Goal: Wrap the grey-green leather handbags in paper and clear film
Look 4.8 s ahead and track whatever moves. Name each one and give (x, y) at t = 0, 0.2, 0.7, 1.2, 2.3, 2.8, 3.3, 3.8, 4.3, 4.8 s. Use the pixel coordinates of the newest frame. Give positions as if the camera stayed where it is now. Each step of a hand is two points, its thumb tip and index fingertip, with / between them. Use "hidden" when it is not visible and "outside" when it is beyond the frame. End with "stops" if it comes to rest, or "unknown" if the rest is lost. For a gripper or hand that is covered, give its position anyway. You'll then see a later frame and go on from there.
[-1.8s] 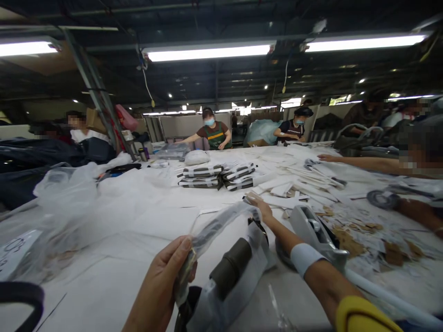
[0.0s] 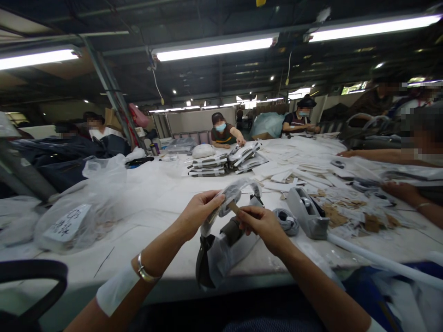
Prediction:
grey-green handbag wrapped in paper and film: (227, 247) (227, 249) (225, 249) (222, 249) (230, 247) (227, 249) (234, 232) (232, 232) (230, 233) (224, 246)
small piece of clear tape: hidden hidden hidden hidden hidden hidden hidden (322, 211) (299, 222) (231, 207)
left hand: (227, 195)/(232, 194) (233, 201)/(236, 194) (231, 205)/(235, 198) (233, 202)/(230, 192) (230, 217)/(237, 203) (232, 216)/(232, 201) (230, 209)/(223, 196) (229, 207)/(223, 197) (229, 207)/(223, 196) (229, 215)/(228, 202)
right hand: (237, 212)/(235, 216) (232, 206)/(228, 207) (240, 203)/(231, 205) (244, 204)/(235, 205) (233, 212)/(232, 211) (237, 212)/(232, 209) (313, 205)/(313, 210) (325, 211)/(324, 213) (304, 222)/(303, 222) (234, 210)/(235, 220)

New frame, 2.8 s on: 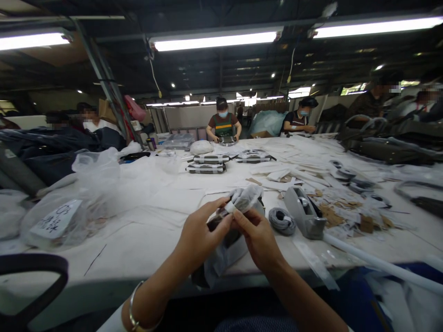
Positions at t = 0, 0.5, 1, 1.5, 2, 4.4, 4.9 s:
grey-green handbag wrapped in paper and film: (223, 251) (229, 234) (227, 234) (226, 234) (221, 247) hidden (223, 232)
coiled wrapped shoulder strap: hidden hidden hidden hidden (226, 194) hidden (218, 203)
small piece of clear tape: hidden hidden (319, 211) (296, 222) (228, 206) hidden hidden
left hand: (229, 216)/(229, 200) (227, 208)/(219, 195) (226, 206)/(220, 196) (226, 206)/(220, 195) (226, 214)/(225, 201) unknown
right hand: (234, 212)/(229, 208) (310, 205)/(309, 210) (322, 211)/(320, 213) (302, 222)/(300, 222) (231, 210)/(232, 220) (354, 228)/(349, 228) (358, 187)/(355, 188)

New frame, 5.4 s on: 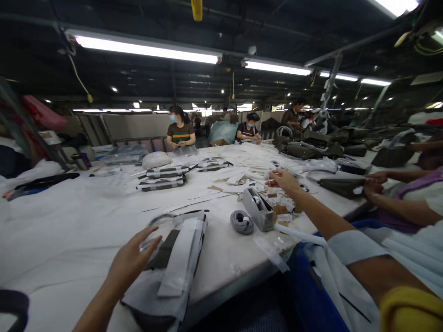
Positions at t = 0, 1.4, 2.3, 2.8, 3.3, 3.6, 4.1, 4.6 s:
grey-green handbag wrapped in paper and film: (170, 263) (174, 278) stops
brown and white hang tags with string: (274, 190) (185, 244) (178, 252) (186, 244) (195, 226) (195, 228) (200, 235) (192, 254)
left hand: (161, 235)/(158, 227) (168, 212)/(174, 218) (172, 213)/(174, 218) (168, 221)/(171, 227) (195, 232)/(188, 224) (192, 228)/(192, 228) (175, 226)/(175, 224) (172, 223)/(174, 224)
right hand: (266, 172)/(269, 175) (207, 227)/(205, 228) (197, 233)/(176, 241) (200, 232)/(200, 225) (204, 220)/(198, 213) (201, 224)/(197, 218) (206, 227)/(205, 216) (198, 250)/(193, 245)

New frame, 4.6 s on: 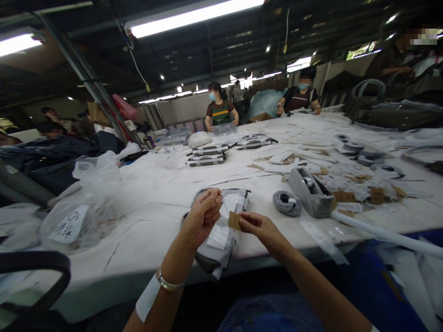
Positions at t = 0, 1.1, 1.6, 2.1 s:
grey-green handbag wrapped in paper and film: (220, 235) (220, 235) (224, 217) (234, 233)
coiled wrapped shoulder strap: hidden (197, 213) (197, 213) (218, 189)
brown and white hang tags with string: (235, 221) (232, 228) (229, 227) (256, 226)
left hand: (218, 192)/(219, 194) (194, 196)/(194, 193) (183, 218)/(186, 221) (211, 205)/(215, 198)
right hand: (240, 219)/(235, 215) (229, 214)/(225, 218) (222, 212)/(220, 216) (251, 213)/(247, 214)

